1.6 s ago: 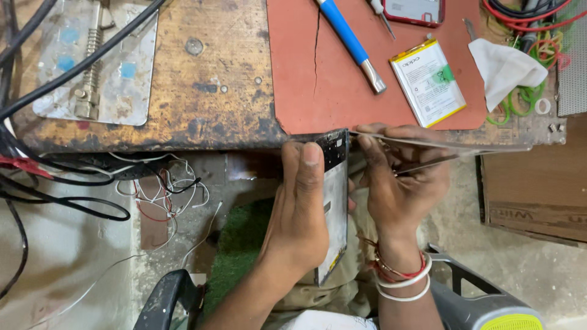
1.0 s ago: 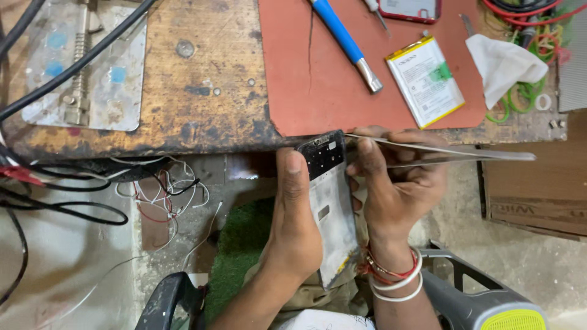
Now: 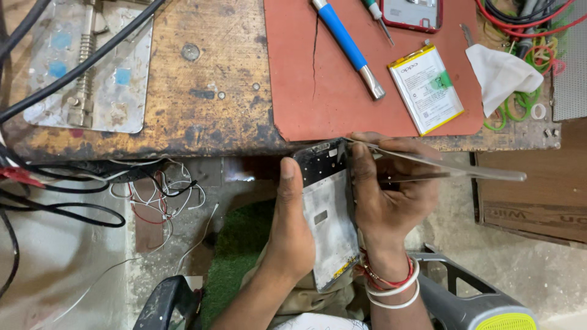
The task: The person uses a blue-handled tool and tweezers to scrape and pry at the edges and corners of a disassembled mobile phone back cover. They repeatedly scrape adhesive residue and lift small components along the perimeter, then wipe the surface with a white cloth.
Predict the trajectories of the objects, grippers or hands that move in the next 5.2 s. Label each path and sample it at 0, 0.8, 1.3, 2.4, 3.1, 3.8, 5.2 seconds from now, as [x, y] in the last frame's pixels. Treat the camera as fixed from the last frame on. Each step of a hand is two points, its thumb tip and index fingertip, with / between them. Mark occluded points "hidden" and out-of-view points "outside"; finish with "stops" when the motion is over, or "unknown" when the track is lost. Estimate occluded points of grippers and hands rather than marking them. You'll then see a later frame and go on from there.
black and silver phone frame: [328, 213] [330, 205] [330, 209] [321, 207] [327, 212] [328, 210] [279, 56]
long metal tweezers: [435, 166] [435, 159] [433, 167] [408, 234] [427, 150] [402, 235] [434, 105]
left hand: [281, 167]/[320, 143] [289, 165]/[319, 161] [291, 163]/[318, 169] [284, 165]/[323, 156] [290, 167]/[320, 146] [290, 166]/[318, 155] [182, 9]/outside
right hand: [360, 148]/[387, 142] [362, 154]/[386, 147] [363, 157]/[384, 150] [357, 219]/[374, 212] [360, 145]/[383, 135] [357, 224]/[374, 216] [358, 117]/[380, 106]

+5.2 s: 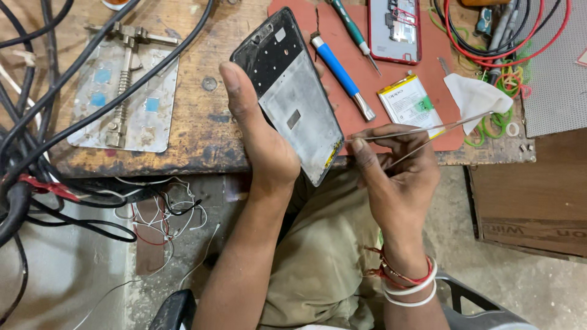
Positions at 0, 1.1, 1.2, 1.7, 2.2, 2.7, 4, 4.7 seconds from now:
black and silver phone frame: [293, 96] [319, 82] [320, 81] [321, 84] [334, 91] [333, 93] [321, 92] [329, 101]
long metal tweezers: [422, 131] [424, 117] [417, 130] [417, 125] [421, 155] [422, 150] [405, 15] [403, 43]
left hand: [219, 65]/[292, 50] [261, 11]/[326, 69] [260, 9]/[321, 67] [283, 15]/[321, 60] [303, 18]/[328, 34] [307, 25]/[325, 47] [288, 1]/[340, 10] [300, 8]/[344, 65]
right hand: [359, 142]/[376, 133] [365, 134]/[383, 132] [363, 129]/[384, 127] [360, 136]/[385, 129] [370, 159]/[383, 150] [363, 148]/[385, 142] [349, 26]/[372, 20] [360, 57]/[382, 53]

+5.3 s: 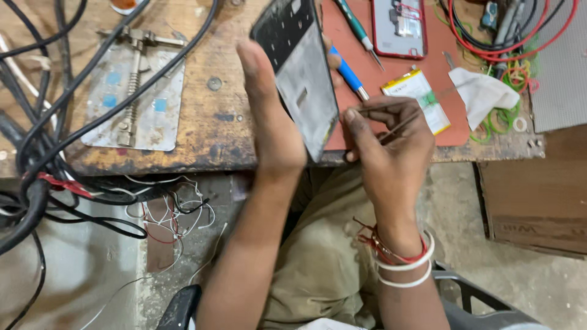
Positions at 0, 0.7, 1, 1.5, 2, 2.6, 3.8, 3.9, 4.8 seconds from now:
black and silver phone frame: [301, 78] [289, 103] [292, 97] [293, 103] [285, 99] [286, 106] [278, 172] [269, 199] [322, 219]
long metal tweezers: [404, 108] [409, 109] [396, 96] [398, 124] [403, 91] [392, 134] [393, 167] [387, 170] [407, 129]
left hand: [232, 44]/[313, 38] [242, 151]/[281, 71] [249, 152]/[292, 77] [248, 143]/[294, 71] [241, 142]/[295, 82] [239, 152]/[286, 81] [224, 247]/[276, 124] [215, 290]/[268, 159] [284, 183]/[341, 183]
right hand: [351, 113]/[369, 107] [349, 123]/[368, 122] [348, 113]/[367, 110] [344, 110]/[363, 104] [344, 119]/[363, 114] [336, 135]/[356, 127] [343, 178]/[357, 169] [341, 187]/[357, 174] [361, 151]/[373, 137]

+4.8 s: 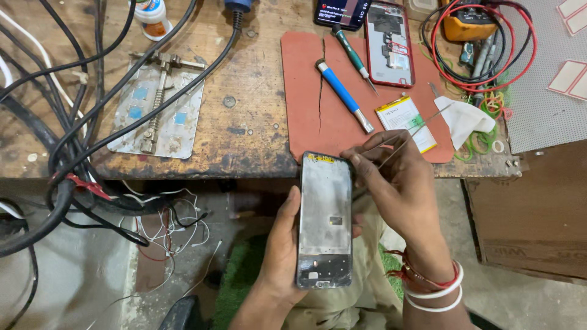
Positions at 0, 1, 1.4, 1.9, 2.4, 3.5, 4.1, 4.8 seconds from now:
black and silver phone frame: [326, 220] [326, 182] [325, 186] [324, 181] [326, 182] [327, 181] [323, 184] [320, 191]
long metal tweezers: [398, 138] [393, 147] [398, 114] [405, 161] [405, 179] [409, 198] [392, 140] [391, 144]
left hand: [292, 186]/[341, 188] [311, 169]/[333, 160] [302, 171]/[333, 162] [303, 175]/[332, 165] [307, 176]/[337, 169] [308, 176]/[331, 155] [303, 174]/[325, 154] [299, 180]/[322, 158]
right hand: [359, 158]/[369, 146] [349, 143]/[365, 139] [345, 132]/[363, 126] [351, 164]/[364, 157] [350, 176]/[364, 167] [354, 198]/[367, 188] [344, 136]/[360, 128] [343, 144]/[357, 142]

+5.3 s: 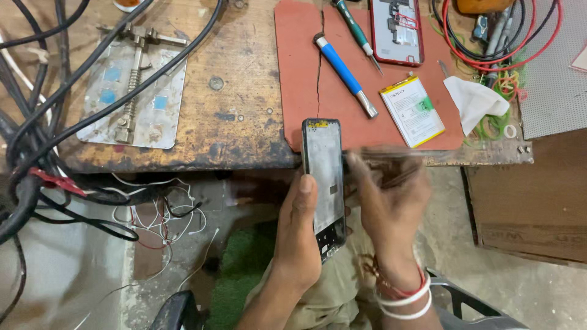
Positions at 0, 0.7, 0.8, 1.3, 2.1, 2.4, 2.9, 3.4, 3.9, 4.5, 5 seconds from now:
black and silver phone frame: [326, 188] [327, 177] [326, 177] [332, 173] [333, 175] [334, 177] [330, 176] [333, 178] [332, 178] stops
long metal tweezers: [411, 158] [413, 127] [412, 138] [418, 169] [422, 186] [419, 244] [402, 172] [399, 109] [414, 81] [437, 142] [417, 101]
left hand: [302, 183]/[332, 165] [303, 167]/[325, 141] [304, 168]/[326, 146] [312, 171]/[333, 153] [315, 171]/[334, 148] [315, 171]/[337, 150] [307, 165]/[336, 149] [313, 171]/[334, 145] [314, 172]/[335, 148] [309, 170]/[336, 163] [307, 168]/[335, 156]
right hand: [349, 158]/[361, 147] [351, 126]/[367, 124] [359, 141]/[370, 140] [363, 173]/[376, 165] [360, 178]/[405, 161] [362, 227]/[400, 219] [355, 169]/[398, 155] [352, 114]/[388, 96] [362, 114]/[389, 105] [392, 131]/[404, 119] [359, 112]/[380, 102]

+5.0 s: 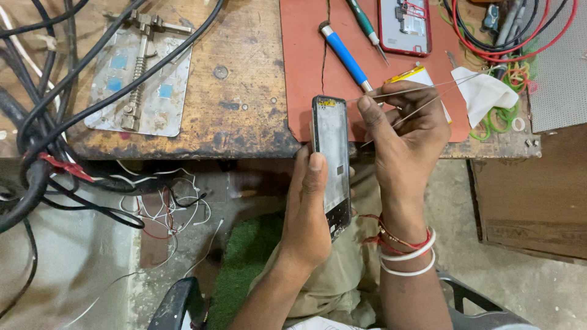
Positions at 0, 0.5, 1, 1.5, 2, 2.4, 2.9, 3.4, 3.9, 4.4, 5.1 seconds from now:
black and silver phone frame: [334, 166] [334, 164] [333, 159] [330, 161] [331, 175] [331, 166] [331, 168] [327, 188] [339, 180] stops
long metal tweezers: [427, 91] [417, 110] [421, 97] [419, 106] [424, 140] [422, 135] [428, 135] [426, 146] [428, 155] [435, 148] [430, 176]
left hand: [312, 158]/[340, 147] [313, 154]/[335, 128] [315, 151]/[338, 130] [306, 146]/[334, 132] [317, 176]/[334, 167] [318, 170]/[328, 157] [319, 172]/[329, 161] [303, 180]/[332, 181] [327, 169]/[332, 168] [322, 169]/[325, 167] [324, 165]/[328, 167]
right hand: [366, 101]/[388, 91] [365, 113]/[390, 105] [363, 111]/[389, 106] [364, 118]/[384, 111] [367, 145]/[392, 139] [365, 137]/[392, 131] [363, 132]/[388, 131] [361, 145]/[387, 134] [370, 145]/[392, 132] [373, 142]/[397, 131] [365, 156]/[392, 143]

